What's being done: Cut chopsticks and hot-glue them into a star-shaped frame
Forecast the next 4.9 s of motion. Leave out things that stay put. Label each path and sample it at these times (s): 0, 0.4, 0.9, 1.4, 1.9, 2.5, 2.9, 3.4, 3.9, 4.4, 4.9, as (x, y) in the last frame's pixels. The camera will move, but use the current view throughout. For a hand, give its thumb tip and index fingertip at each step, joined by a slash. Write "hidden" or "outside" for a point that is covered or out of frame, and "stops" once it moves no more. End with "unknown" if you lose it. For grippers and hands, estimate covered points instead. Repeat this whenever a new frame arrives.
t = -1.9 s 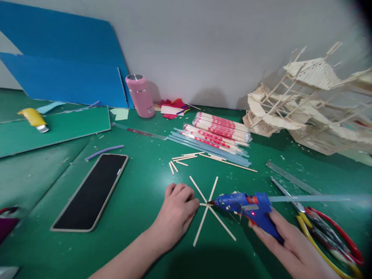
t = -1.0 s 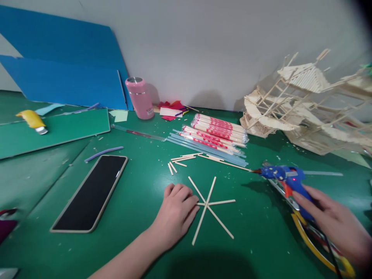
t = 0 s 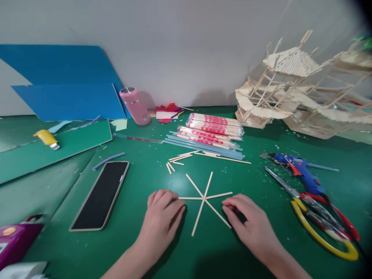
left hand: (181, 207)/(187, 206) (192, 200)/(199, 201) (193, 199)/(199, 198) (204, 213)/(201, 208) (203, 210)/(201, 208) (204, 212)/(202, 209) (204, 211)/(202, 208) (204, 211)/(202, 209) (183, 194)/(189, 191) (182, 198)/(187, 198) (190, 195)/(193, 201)
right hand: (229, 209)/(224, 208) (215, 209)/(214, 212) (236, 188)/(233, 187) (216, 181)/(205, 180) (216, 181)/(208, 182) (219, 180)/(209, 175) (231, 188)/(226, 188) (230, 195)/(226, 198) (222, 199)/(217, 200) (218, 199)/(214, 201) (214, 198)/(212, 200)

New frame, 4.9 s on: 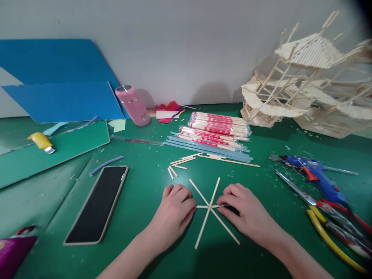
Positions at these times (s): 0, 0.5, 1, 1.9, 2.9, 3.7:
left hand: (194, 205)/(197, 210) (195, 206)/(201, 210) (196, 207)/(201, 211) (198, 207)/(202, 211) (189, 201)/(194, 203) (198, 193)/(195, 197)
right hand: (222, 207)/(218, 209) (220, 205)/(217, 210) (220, 206)/(218, 210) (220, 206)/(218, 210) (237, 197)/(230, 191) (223, 220)/(225, 225)

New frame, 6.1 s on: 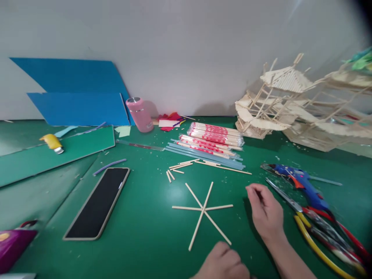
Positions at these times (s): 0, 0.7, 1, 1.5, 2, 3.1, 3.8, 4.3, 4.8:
left hand: outside (205, 225)/(201, 209) (207, 228)/(202, 210) (204, 225)/(203, 212) (204, 224)/(204, 212) (182, 198)/(188, 179) stops
right hand: (249, 191)/(247, 192) (222, 209)/(217, 209) (218, 210)/(214, 207) (216, 208)/(215, 211) (217, 208)/(214, 212) (251, 180)/(247, 187) (246, 181)/(243, 184) stops

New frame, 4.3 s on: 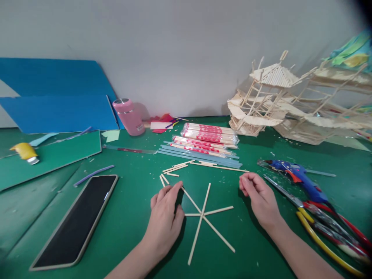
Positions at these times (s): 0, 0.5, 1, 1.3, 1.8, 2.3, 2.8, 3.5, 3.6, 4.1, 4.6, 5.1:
left hand: (176, 204)/(184, 184) (177, 205)/(185, 184) (175, 206)/(183, 184) (172, 205)/(179, 184) (159, 193)/(161, 188) (184, 210)/(189, 209) (190, 216)/(194, 219) (190, 214)/(194, 219) (191, 214)/(195, 219) (192, 215)/(195, 220) (194, 215)/(197, 220) (195, 213)/(198, 218)
right hand: (244, 179)/(240, 183) (243, 179)/(241, 183) (228, 201)/(226, 199) (224, 204)/(222, 203) (228, 197)/(225, 197) (230, 195)/(227, 194) (228, 197)/(226, 195) (216, 224)/(215, 226) (215, 226)/(214, 228) (212, 222)/(215, 231) (213, 219)/(215, 229) (213, 218)/(216, 228)

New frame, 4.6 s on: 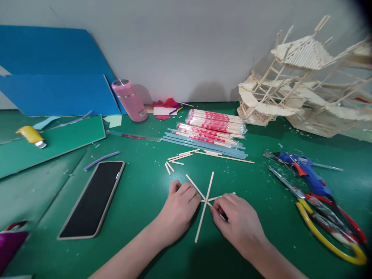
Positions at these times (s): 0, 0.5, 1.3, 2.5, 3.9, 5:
star-shaped chopstick frame: (206, 201) (207, 199) (211, 202) (210, 213) stops
left hand: (198, 201)/(200, 205) (199, 200)/(201, 204) (202, 201)/(203, 206) (202, 213)/(206, 218) (192, 195)/(201, 195) (208, 206)/(206, 209)
right hand: (215, 205)/(217, 214) (216, 204)/(218, 213) (220, 207)/(222, 214) (222, 210)/(219, 215) (274, 184)/(275, 178) (220, 222)/(220, 227)

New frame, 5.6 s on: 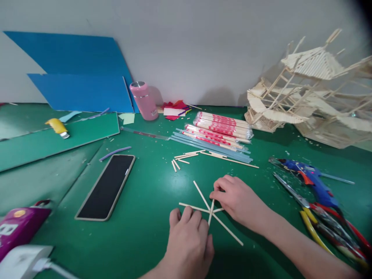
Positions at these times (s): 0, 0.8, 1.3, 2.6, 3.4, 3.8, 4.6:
star-shaped chopstick frame: (211, 212) (208, 208) (208, 206) (212, 207) (218, 212) (216, 214) (217, 217)
left hand: (210, 233)/(206, 236) (196, 221)/(195, 231) (193, 214)/(191, 219) (215, 204)/(220, 207) (226, 213)/(234, 218) (221, 219)/(237, 214) (223, 223)/(231, 231)
right hand: (219, 196)/(213, 201) (219, 199)/(214, 202) (224, 200)/(219, 206) (231, 176)/(226, 185) (228, 187)/(229, 194) (226, 200)/(227, 211) (218, 213)/(219, 219)

